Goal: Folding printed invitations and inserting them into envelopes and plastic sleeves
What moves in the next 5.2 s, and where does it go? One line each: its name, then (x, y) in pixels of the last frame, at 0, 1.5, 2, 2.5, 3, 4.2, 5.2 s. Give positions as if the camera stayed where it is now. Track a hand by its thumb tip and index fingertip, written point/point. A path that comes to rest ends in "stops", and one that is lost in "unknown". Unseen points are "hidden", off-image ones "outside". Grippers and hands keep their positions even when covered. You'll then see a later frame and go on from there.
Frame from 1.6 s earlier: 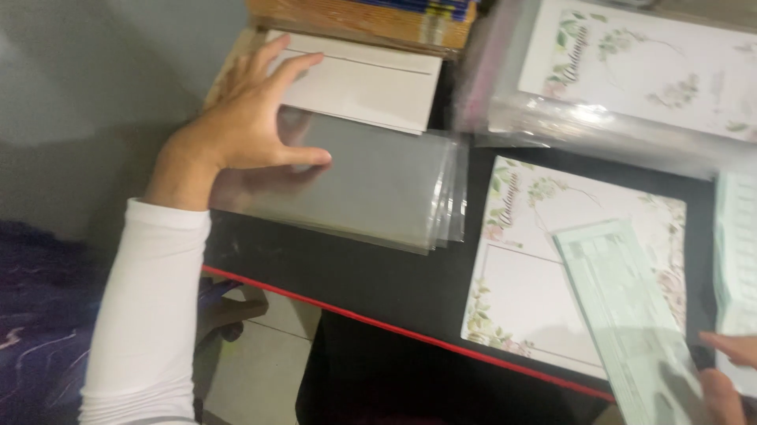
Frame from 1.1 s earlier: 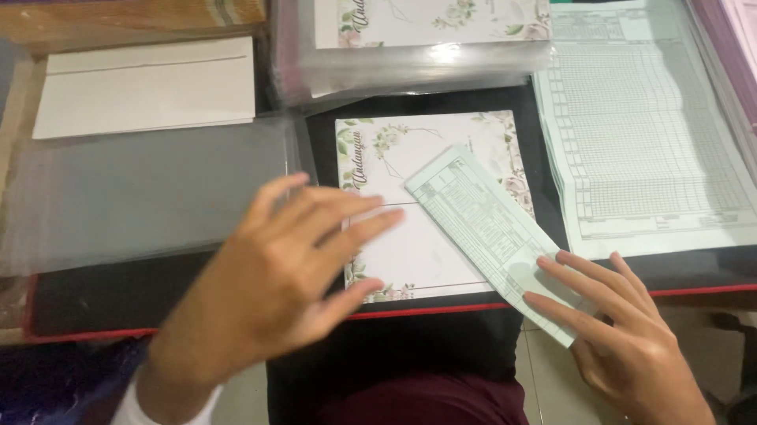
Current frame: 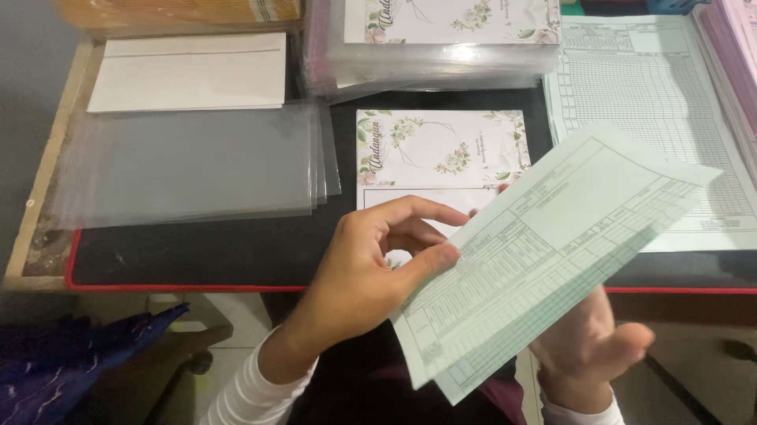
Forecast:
pale green printed form: (550, 254) (425, 199) (408, 197) (404, 200) (410, 204) (407, 212) (393, 210)
left hand: (455, 252)/(465, 225) (420, 257)/(413, 232) (486, 277)/(484, 279) (484, 287)/(483, 284) (514, 360)/(490, 375) (343, 290)/(346, 270) (339, 296)/(337, 277)
right hand: (651, 340)/(550, 219) (557, 206)/(577, 177) (508, 238)/(505, 220) (473, 231)/(473, 171) (474, 215)/(476, 142) (474, 263)/(473, 134) (344, 216)/(338, 150)

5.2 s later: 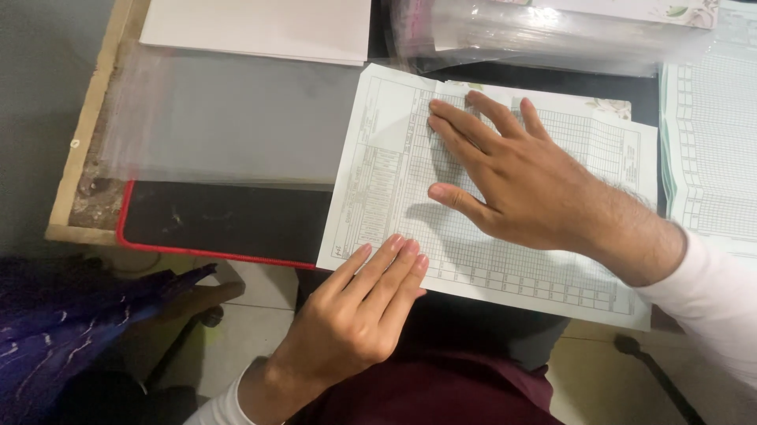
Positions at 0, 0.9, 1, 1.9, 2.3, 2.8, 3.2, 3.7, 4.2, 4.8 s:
pale green printed form: (494, 195) (486, 199) (485, 197) (484, 197) (484, 195) (501, 195) (523, 197) (565, 233) (690, 280) outside
left hand: (421, 281)/(421, 260) (396, 266)/(427, 100) (395, 267)/(427, 99) (391, 266)/(425, 97) (411, 260)/(428, 89) (583, 288)/(607, 274) (588, 315)/(587, 281) (618, 338)/(624, 340) (742, 352)/(730, 352) (630, 302)/(617, 228)
right hand: (434, 194)/(429, 118) (428, 192)/(441, 95) (431, 193)/(441, 98) (526, 296)/(529, 173) (525, 291)/(529, 171) (578, 277)/(581, 170) outside/(689, 244) (722, 272)/(725, 266) outside outside

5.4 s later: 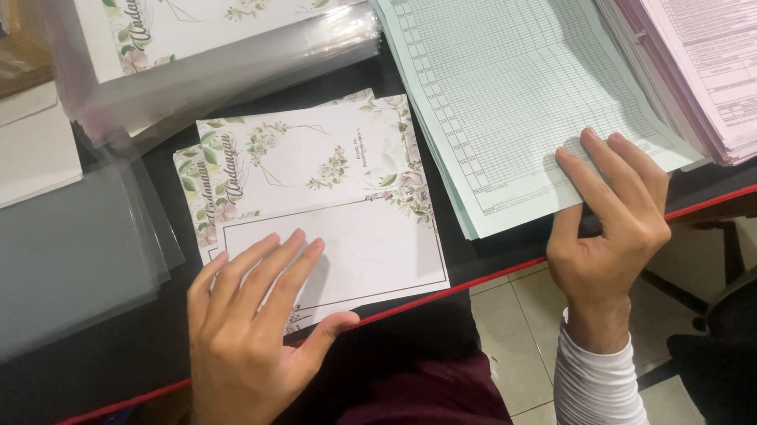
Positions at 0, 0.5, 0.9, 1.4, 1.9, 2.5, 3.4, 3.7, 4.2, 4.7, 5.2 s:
left hand: (361, 311)/(319, 250) (355, 297)/(317, 258) (347, 292)/(319, 261) (439, 326)/(404, 238) (520, 164)/(536, 120) (558, 108)/(572, 37) (526, 62)/(537, 7) (528, 61)/(537, 9) (543, 49)/(532, 1) (451, 267)/(450, 194) (295, 358)/(255, 290)
right hand: (587, 198)/(558, 154) (544, 202)/(533, 152) (538, 203)/(531, 157) (538, 205)/(531, 162) (536, 204)/(530, 163) (536, 204)/(531, 169) (497, 162)/(522, 92) (495, 198)/(518, 116) (501, 227)/(528, 153) (501, 205)/(526, 159) (461, 184)/(507, 132)

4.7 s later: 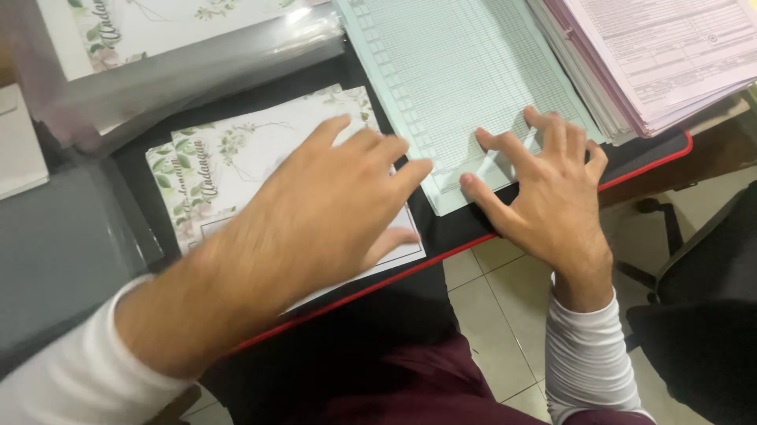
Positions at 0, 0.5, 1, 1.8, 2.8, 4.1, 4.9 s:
stack of unfolded floral invitations: (284, 195) (284, 195) (288, 203) (284, 211) (279, 221) (273, 218) (277, 210)
left hand: (423, 235)/(417, 170) (284, 329)/(242, 266) (271, 297)/(227, 269) (284, 320)/(227, 279) (273, 340)/(250, 295) (277, 346)/(232, 287) (256, 271)/(216, 181)
right hand: (464, 180)/(483, 139) (426, 161)/(464, 114) (343, 231)/(346, 188) (344, 254)/(333, 213) (360, 235)/(354, 205) (377, 209)/(352, 183) (341, 287)/(314, 223)

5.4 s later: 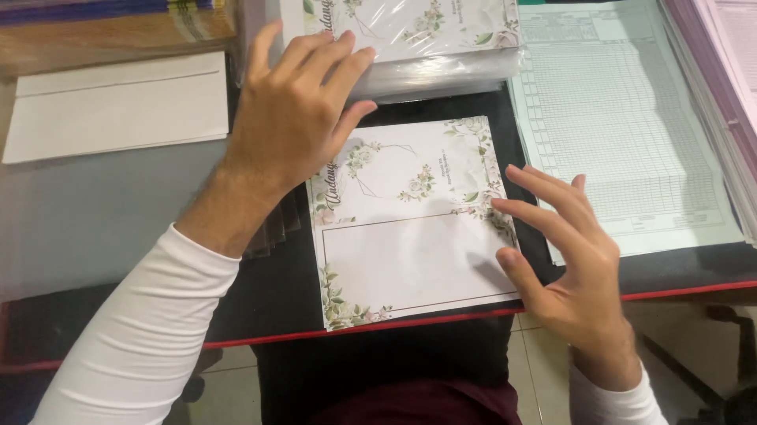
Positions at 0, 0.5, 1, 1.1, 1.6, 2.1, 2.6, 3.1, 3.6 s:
folded floral invitation: (405, 21) (405, 21) (395, 9) (395, 10) (454, 23) (489, 26) (484, 29) (481, 27) (476, 30)
clear plastic sleeve: (396, 24) (396, 24) (386, 13) (387, 13) (440, 27) (467, 32) stops
left hand: (370, 107)/(368, 53) (360, 59)/(363, 56) (308, 14)/(316, 26) (297, 14)/(310, 33) (355, 94)/(352, 61) (281, 31)/(288, 11) (276, 33)/outside (262, 21)/(252, 10) (309, 64)/(311, 42)

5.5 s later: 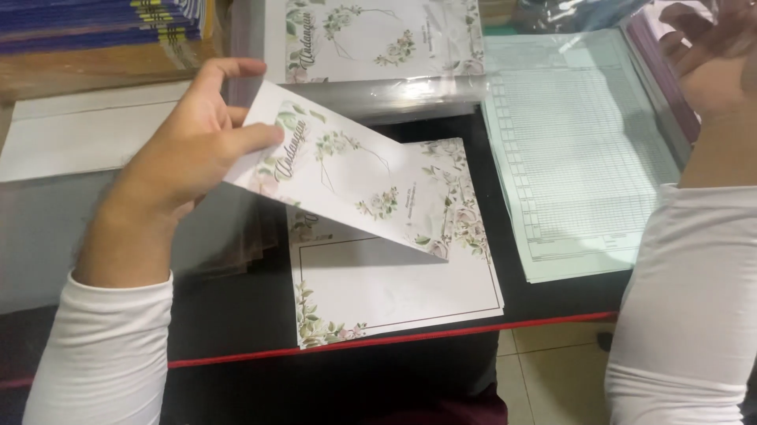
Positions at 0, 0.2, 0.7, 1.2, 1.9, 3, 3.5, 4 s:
folded floral invitation: (349, 171) (394, 212) (398, 230) stops
clear plastic sleeve: (633, 24) (637, 7) outside (346, 83) (297, 179) (82, 270) stops
left hand: (281, 134)/(267, 79) (312, 149)/(299, 128) (338, 149)/(323, 71) (157, 74)/(148, 88) (264, 285)/(224, 246) (178, 329)/(116, 278) (125, 312)/(65, 301) (177, 292)/(137, 278)
right hand: outside outside (562, 26)/(532, 27) (492, 84)/(462, 76) (403, 138)/(401, 138) (398, 169)/(364, 155) (428, 157)/(393, 139) (424, 222)/(411, 154)

